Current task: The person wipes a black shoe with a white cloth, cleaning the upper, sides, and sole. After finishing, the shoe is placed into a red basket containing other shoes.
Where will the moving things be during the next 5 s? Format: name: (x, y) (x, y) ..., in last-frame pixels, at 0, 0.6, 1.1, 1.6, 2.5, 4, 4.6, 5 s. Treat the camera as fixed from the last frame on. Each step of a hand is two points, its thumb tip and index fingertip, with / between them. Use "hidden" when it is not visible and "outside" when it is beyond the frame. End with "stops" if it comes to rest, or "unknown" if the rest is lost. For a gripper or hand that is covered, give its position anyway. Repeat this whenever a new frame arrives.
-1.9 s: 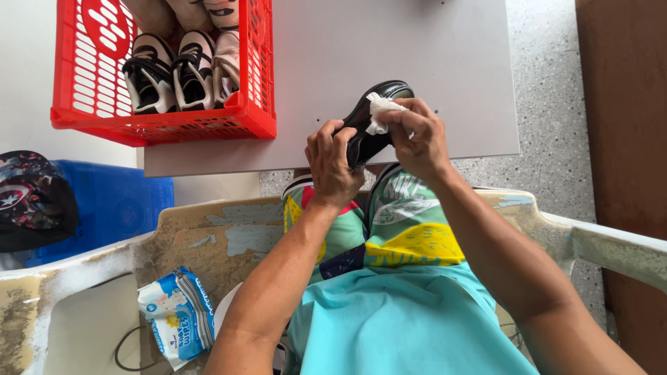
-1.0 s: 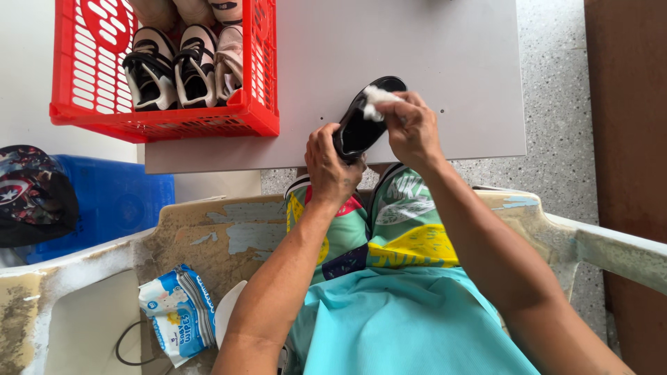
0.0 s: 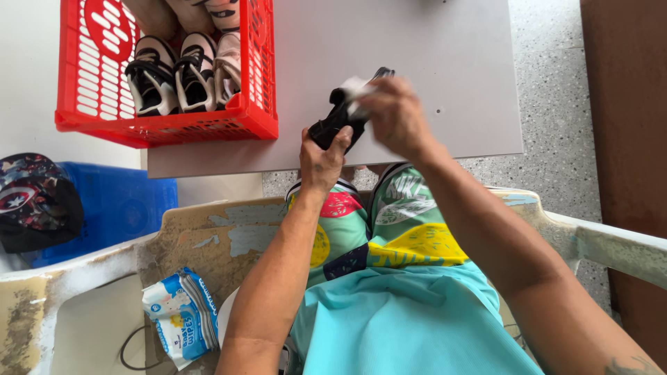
black leather shoe: (346, 112) (366, 128) (360, 118) (364, 115) (396, 113) (353, 103) (342, 121) (353, 109)
white cloth wipe: (356, 91) (383, 86) (386, 81) (364, 92) (379, 70) (382, 75) (351, 75) (321, 114)
left hand: (350, 129)/(334, 132) (359, 161)/(336, 126) (365, 133)/(336, 107) (386, 147)/(359, 102) (426, 143)/(396, 105) (370, 128)/(334, 81) (360, 144)/(327, 102) (358, 139)/(319, 109)
right hand: (371, 106)/(358, 100) (397, 92)/(384, 90) (393, 92)/(384, 83) (390, 102)/(371, 95) (401, 80)/(384, 69) (385, 90)/(380, 81) (361, 87)/(359, 83) (338, 121)/(334, 117)

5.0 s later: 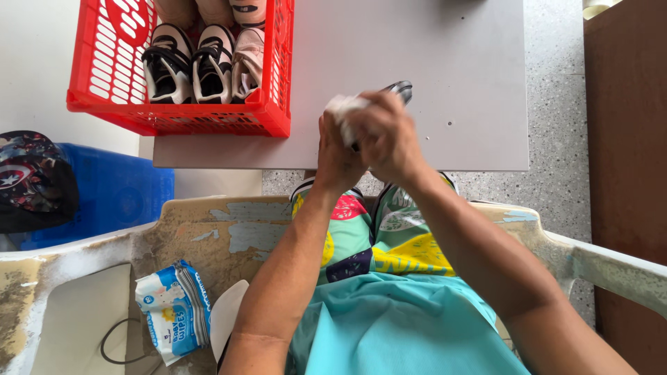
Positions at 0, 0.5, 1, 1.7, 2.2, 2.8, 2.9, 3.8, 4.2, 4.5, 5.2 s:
black leather shoe: (375, 109) (365, 117) (360, 123) (355, 108) (364, 121) (368, 113) (369, 118) (358, 122) (341, 135) (261, 152) outside
white cloth wipe: (345, 110) (359, 111) (370, 88) (398, 81) (387, 81) (365, 102) (373, 96) (370, 100) (366, 115) (365, 90) (179, 88)
left hand: (377, 140)/(342, 106) (371, 144)/(343, 109) (367, 151)/(341, 120) (364, 133)/(333, 122) (367, 144)/(343, 117) (356, 107)/(344, 107) (357, 110)/(347, 110) (363, 113)/(346, 108) (362, 118)/(339, 107) (323, 126)/(311, 127) (150, 135)/(106, 132)
right hand: (362, 119)/(358, 115) (381, 108)/(376, 104) (378, 101)/(372, 96) (402, 96)/(400, 83) (393, 92)/(386, 84) (384, 109)/(376, 101) (389, 105)/(376, 97) (383, 113)/(372, 103) (386, 120)/(374, 109) (374, 89)/(365, 75) (181, 80)/(167, 68)

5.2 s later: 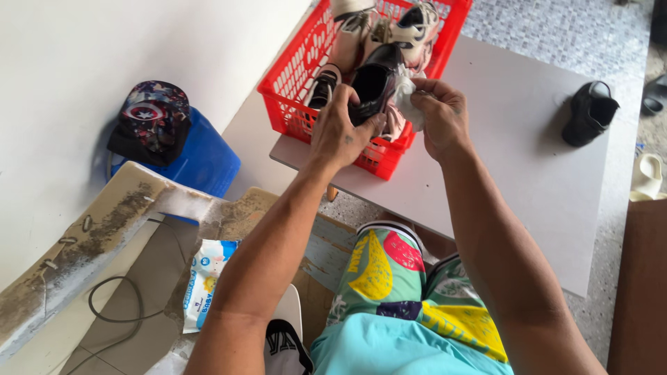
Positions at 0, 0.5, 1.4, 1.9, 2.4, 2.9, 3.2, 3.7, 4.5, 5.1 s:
black leather shoe: (374, 83) (340, 57) (339, 67) outside stops
black leather shoe: (589, 114) (589, 114) (589, 114) (589, 114) (589, 114) (589, 114) (589, 114) (570, 124) (585, 172) (584, 170)
white cloth wipe: (407, 99) (385, 101) (412, 106) (474, 130) (537, 146) (553, 157) (558, 161) (568, 169) (589, 175) (578, 172)
left hand: (384, 118)/(353, 102) (349, 100)/(332, 89) (353, 107)/(344, 88) (457, 134)/(455, 129) (526, 152)/(518, 138) (532, 160)/(527, 130) (528, 167)/(531, 130) (543, 166)/(532, 145) (552, 169)/(528, 162) (566, 180)/(531, 166)
right hand: (415, 95)/(410, 84) (390, 104)/(388, 94) (420, 107)/(417, 96) (479, 130)/(476, 120) (543, 146)/(538, 137) (563, 158)/(557, 150) (568, 160)/(565, 152) (577, 169)/(583, 159) (607, 182)/(592, 165) (580, 186)/(590, 176)

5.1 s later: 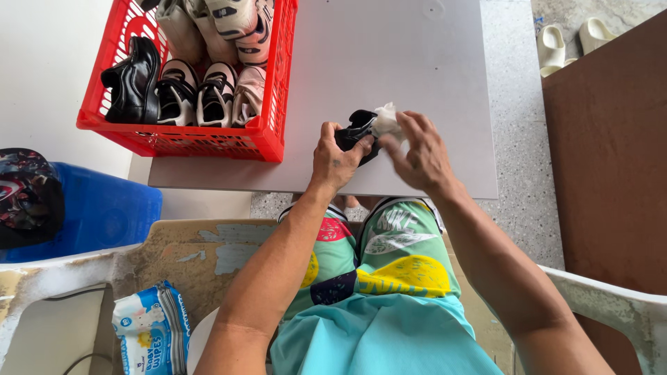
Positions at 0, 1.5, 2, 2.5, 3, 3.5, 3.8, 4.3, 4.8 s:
black leather shoe: (360, 135) (368, 130) (367, 137) (359, 140) (362, 135) (385, 141) (389, 139) (379, 140) (370, 142)
white cloth wipe: (386, 121) (396, 108) (391, 106) (350, 120) (413, 105) (385, 105) (396, 103) (378, 104) (358, 127)
left hand: (373, 138)/(344, 133) (365, 155)/(333, 138) (357, 169)/(339, 127) (353, 175)/(332, 135) (348, 170)/(339, 136) (361, 194)/(365, 145) (362, 198)/(369, 154) (362, 198)/(362, 154) (354, 175)/(348, 140)
right hand: (392, 134)/(399, 118) (400, 127)/(393, 118) (395, 120)/(395, 114) (373, 126)/(362, 119) (403, 124)/(400, 116) (401, 124)/(387, 113) (402, 121)/(388, 113) (399, 124)/(383, 116) (391, 127)/(374, 122)

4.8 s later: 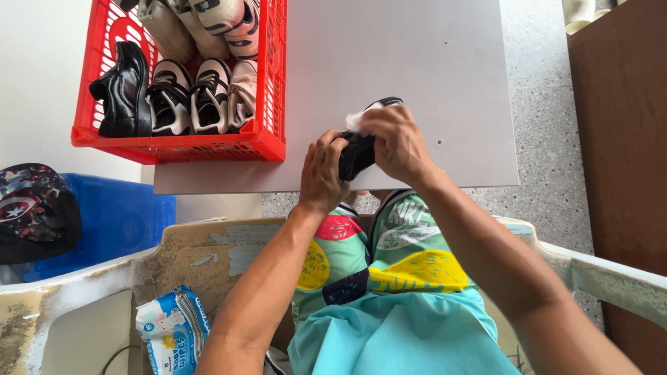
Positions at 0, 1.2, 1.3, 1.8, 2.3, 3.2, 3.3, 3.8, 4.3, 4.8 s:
black leather shoe: (364, 146) (356, 132) (355, 138) (364, 123) (357, 130) (359, 135) (357, 132) (363, 115) (354, 124) (354, 114)
white cloth wipe: (357, 121) (374, 92) (366, 98) (387, 74) (363, 108) (365, 101) (357, 100) (366, 98) (341, 95) (355, 99)
left hand: (355, 171)/(346, 136) (345, 163)/(330, 134) (351, 165)/(334, 135) (351, 164)/(342, 143) (358, 146)/(348, 145) (374, 171)/(354, 117) (373, 166)/(350, 112) (382, 142)/(357, 91) (385, 156)/(359, 118) (368, 129)/(365, 117)
right hand: (392, 119)/(373, 115) (382, 121)/(373, 116) (380, 117)/(370, 109) (403, 86)/(390, 79) (381, 124)/(368, 123) (382, 125)/(368, 112) (383, 122)/(367, 111) (395, 119)/(371, 103) (378, 104)/(356, 96) (390, 108)/(365, 94)

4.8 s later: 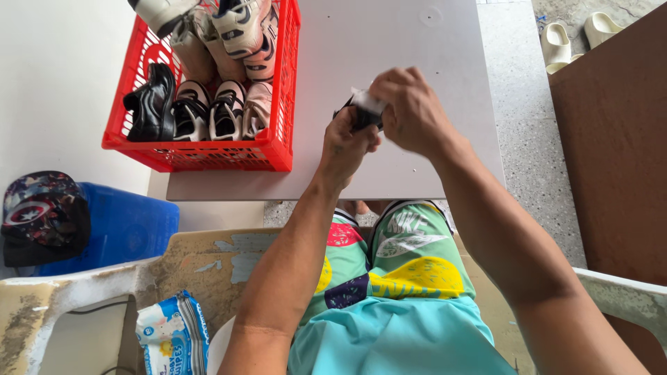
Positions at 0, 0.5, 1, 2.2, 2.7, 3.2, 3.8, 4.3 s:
black leather shoe: (363, 116) (361, 137) (350, 120) (356, 133) (364, 139) (361, 152) (355, 131) (357, 136)
white cloth wipe: (365, 100) (343, 94) (362, 105) (343, 121) (340, 137) (368, 113) (365, 124) (348, 120)
left hand: (375, 129)/(373, 119) (359, 136)/(339, 124) (355, 127)/(329, 91) (342, 128)/(330, 129) (364, 160)/(344, 142) (363, 161)/(344, 146) (336, 142)/(344, 145) (367, 155)/(349, 118)
right hand: (396, 108)/(373, 96) (379, 112)/(352, 101) (377, 128)/(365, 112) (372, 140)/(363, 127) (375, 146)/(361, 135) (384, 129)/(373, 124) (385, 136)/(375, 126) (376, 129)/(356, 123)

